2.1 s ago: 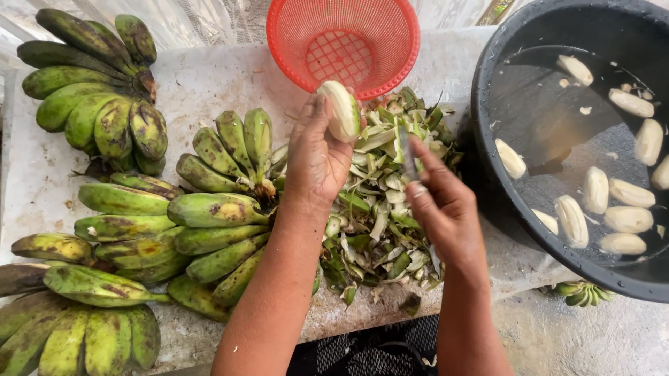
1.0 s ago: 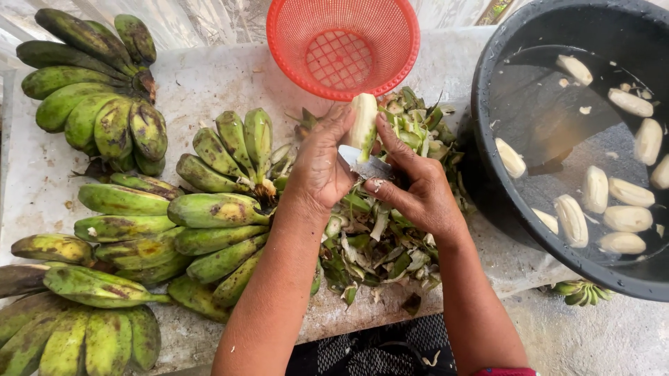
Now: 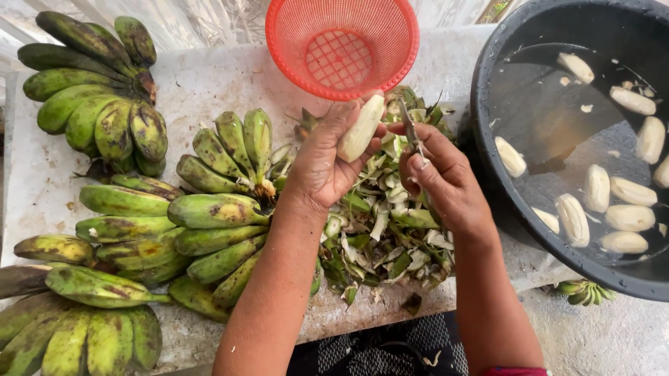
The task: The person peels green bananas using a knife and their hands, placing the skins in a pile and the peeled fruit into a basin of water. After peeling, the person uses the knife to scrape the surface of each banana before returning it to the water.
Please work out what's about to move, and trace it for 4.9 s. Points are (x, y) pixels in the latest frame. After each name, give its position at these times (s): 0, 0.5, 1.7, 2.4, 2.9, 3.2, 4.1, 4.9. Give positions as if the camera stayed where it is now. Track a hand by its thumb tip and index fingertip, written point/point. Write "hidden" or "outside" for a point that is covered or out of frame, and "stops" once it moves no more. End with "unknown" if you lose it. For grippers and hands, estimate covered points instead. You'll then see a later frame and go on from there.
knife: (415, 148) (407, 121) (396, 124) (384, 139) (374, 158) (370, 151) (389, 126) (369, 161)
peeled banana: (362, 127) (365, 135) (362, 141) (358, 129) (360, 131) (355, 132) stops
left hand: (350, 100)/(369, 95) (363, 111)/(381, 102) (361, 118)/(367, 108) (342, 105)/(363, 94) (352, 110)/(365, 92) (352, 111)/(360, 90) (343, 104)/(366, 99) (348, 107)/(358, 97)
right hand: (410, 157)/(396, 129) (408, 129)/(404, 137) (401, 133)/(407, 140) (384, 152)/(389, 157) (374, 164)/(381, 161) (374, 165)/(380, 163) (393, 139)/(397, 144) (378, 164)/(384, 160)

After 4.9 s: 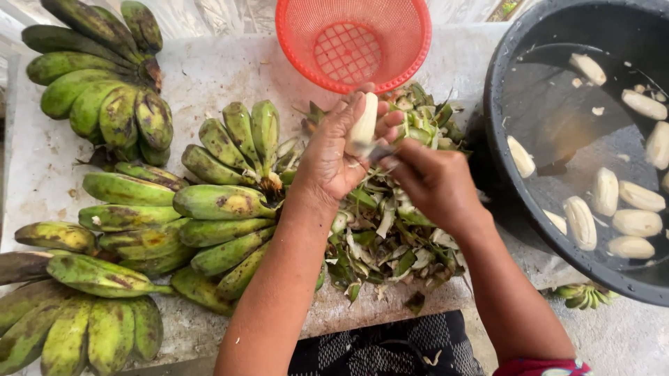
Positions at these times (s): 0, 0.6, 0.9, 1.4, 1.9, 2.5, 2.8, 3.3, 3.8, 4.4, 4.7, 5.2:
knife: (378, 153) (373, 149) (395, 126) (372, 169) (403, 111) (399, 117) (368, 161) (413, 107) (368, 163) (396, 132) (378, 146) (400, 122)
left hand: (358, 95)/(368, 86) (351, 97)/(378, 91) (360, 98)/(375, 92) (359, 97)/(369, 90) (356, 92)/(386, 83) (348, 88)/(372, 73) (351, 89)/(370, 71) (361, 96)/(383, 81) stops
right hand: (387, 156)/(394, 152) (376, 159)/(387, 156) (394, 143)/(400, 145) (389, 178)/(397, 170) (403, 122)/(407, 140) (402, 135)/(411, 145) (385, 170)/(393, 164) (414, 120)/(423, 142) (375, 172)/(382, 174) (396, 139)/(404, 146) (383, 156)/(397, 159) (404, 135)/(421, 141)

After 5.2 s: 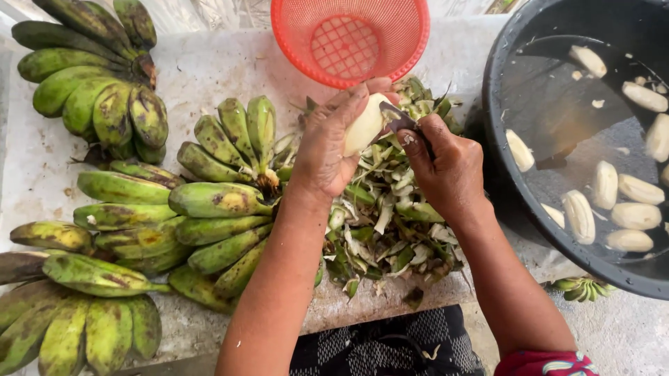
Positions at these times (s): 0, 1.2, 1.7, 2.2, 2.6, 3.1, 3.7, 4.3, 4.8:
knife: (398, 119) (408, 101) (407, 104) (405, 104) (395, 110) (379, 132) (379, 146) (405, 106) (390, 134)
left hand: (359, 92)/(382, 82) (357, 90)/(381, 85) (354, 88)/(377, 82) (355, 89)/(375, 78) (360, 90)/(376, 77) (356, 86)/(376, 79) (349, 84)/(370, 76) (342, 84)/(380, 93) (332, 78)/(380, 87)
right hand: (402, 132)/(420, 137) (408, 113)/(415, 135) (404, 120)/(408, 131) (404, 122)/(411, 135) (398, 126)/(406, 143) (378, 146)/(389, 150) (384, 152)/(397, 155) (404, 122)/(413, 138) (388, 136)/(390, 137)

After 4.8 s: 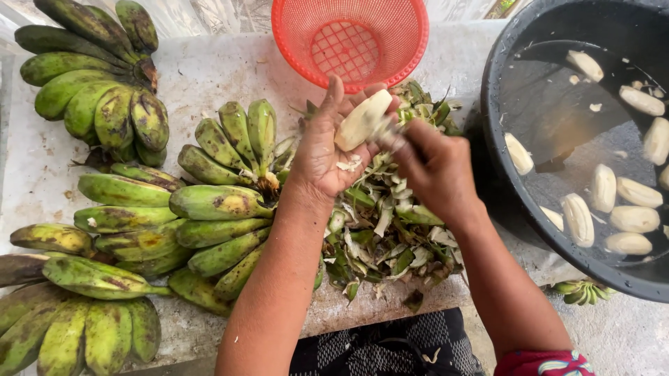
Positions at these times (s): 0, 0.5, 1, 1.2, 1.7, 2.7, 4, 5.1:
knife: (390, 136) (373, 150) (364, 155) (402, 100) (406, 100) (413, 202) (429, 174) (473, 168)
peeled banana: (363, 119) (364, 113) (361, 117) (364, 119) (365, 122) (366, 99) (377, 112) (400, 145)
left hand: (332, 81)/(379, 89) (351, 88)/(384, 87) (350, 90)/(378, 77) (352, 94)/(382, 83) (360, 93)/(384, 81) (392, 95)/(390, 68) (363, 93)/(379, 81) (415, 170)/(415, 115)
right hand: (388, 138)/(389, 139) (377, 154)/(384, 152) (370, 161)/(379, 156) (402, 117)/(408, 126) (405, 121)/(408, 130) (406, 199)/(393, 154) (436, 142)/(421, 106) (470, 154)/(453, 114)

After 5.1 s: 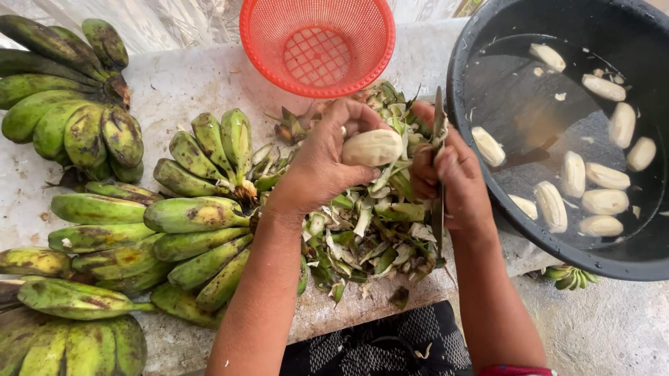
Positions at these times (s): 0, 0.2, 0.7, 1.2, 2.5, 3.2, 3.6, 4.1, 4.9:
knife: (439, 167) (429, 149) (473, 135) (240, 119) (299, 238) (421, 156) (360, 149) (370, 138) (412, 189)
peeled banana: (372, 148) (382, 154) (454, 150) (543, 145) stops
single green banana: (236, 139) (236, 139) (236, 139) (228, 143) (278, 203) (341, 116) (345, 126) (358, 144) (301, 113)
small bunch of green bananas: (199, 160) (199, 160) (199, 160) (165, 163) (189, 157) (203, 161) stops
left hand: (386, 173)/(381, 120) (388, 179)/(385, 130) (327, 93)/(325, 89) (208, 144)/(198, 105) (225, 138)/(221, 113) (349, 130)/(344, 107) (350, 142)/(350, 115) (342, 142)/(352, 124) (331, 116)/(318, 100)
right hand: (434, 154)/(417, 116) (405, 158)/(407, 147) (480, 125)/(463, 97) (205, 117)/(213, 117) (310, 236)/(289, 211) (387, 175)/(397, 140) (363, 175)/(371, 124) (370, 154)/(369, 129) (420, 172)/(402, 156)

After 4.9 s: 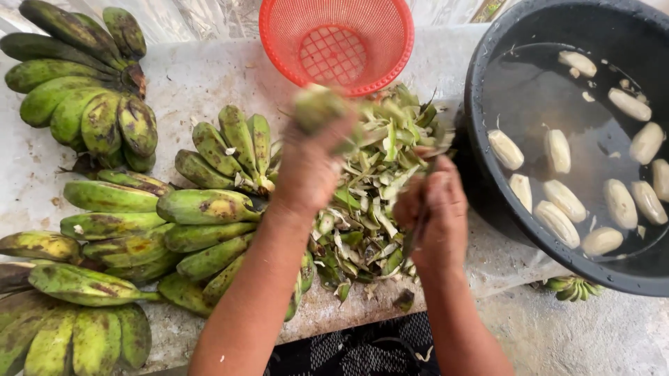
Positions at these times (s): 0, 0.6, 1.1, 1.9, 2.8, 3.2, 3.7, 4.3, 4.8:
knife: (426, 193) (418, 184) (398, 182) (384, 163) (469, 165) (420, 190) (358, 183) (355, 175) (382, 176)
single green banana: (322, 112) (365, 149) (335, 121) (348, 126) (331, 133) (353, 131) (344, 133) stops
left hand: (352, 116)/(340, 100) (394, 176)/(387, 153) (323, 113)/(335, 102) (358, 127)/(367, 114) (324, 104)/(332, 100) (333, 109)/(355, 90) (315, 105)/(348, 102) (321, 108)/(345, 105) (325, 108)/(347, 95)
right hand: (436, 176)/(417, 159) (445, 180)/(407, 158) (402, 187)/(391, 143) (378, 177)/(397, 128) (495, 170)/(476, 124) (423, 187)/(426, 144) (361, 208)/(370, 145) (357, 199)/(367, 156) (380, 199)/(393, 138)

